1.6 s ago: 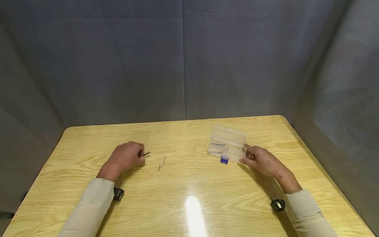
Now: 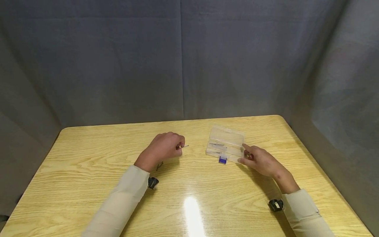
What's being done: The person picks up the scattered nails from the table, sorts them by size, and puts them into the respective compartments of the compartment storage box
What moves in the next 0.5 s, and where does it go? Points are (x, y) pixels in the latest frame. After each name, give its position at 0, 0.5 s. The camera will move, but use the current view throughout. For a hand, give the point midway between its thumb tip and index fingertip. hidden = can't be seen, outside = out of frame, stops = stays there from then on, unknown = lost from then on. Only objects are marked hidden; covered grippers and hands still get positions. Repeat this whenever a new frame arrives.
long metal nail: (185, 146) (198, 146)
left hand: (181, 147) (193, 146)

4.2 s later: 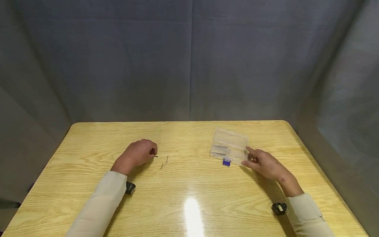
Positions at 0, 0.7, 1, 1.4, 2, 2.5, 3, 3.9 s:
long metal nail: (155, 157) (155, 157) (158, 155) (161, 154) (172, 153) (185, 152) (197, 152) (219, 149)
left hand: (157, 154) (156, 156) (159, 154) (162, 153) (173, 153) (182, 151) (193, 149) (214, 147)

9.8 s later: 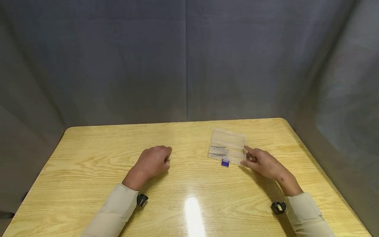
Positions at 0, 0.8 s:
short metal nail: (168, 160) (197, 157)
left hand: (167, 158) (197, 155)

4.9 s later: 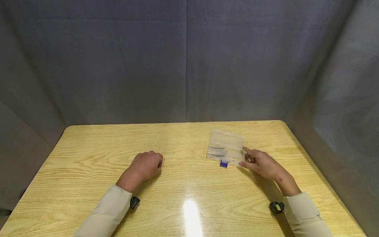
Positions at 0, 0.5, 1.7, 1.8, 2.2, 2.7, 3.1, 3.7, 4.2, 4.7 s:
small thin metal nail: (162, 167) (162, 167) hidden hidden hidden (151, 165) (151, 165) (151, 167) (161, 164) (181, 159)
left hand: (159, 165) (159, 166) (173, 161) (172, 160) (160, 162) (150, 162) (151, 163) (149, 167) (160, 163) (176, 157)

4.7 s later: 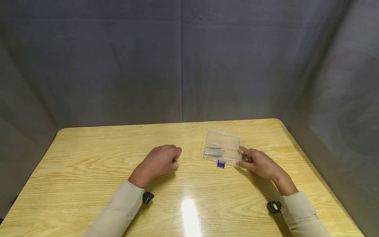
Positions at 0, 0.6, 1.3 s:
small thin metal nail: (177, 161) (192, 159) (211, 155)
left hand: (173, 158) (187, 157) (210, 152)

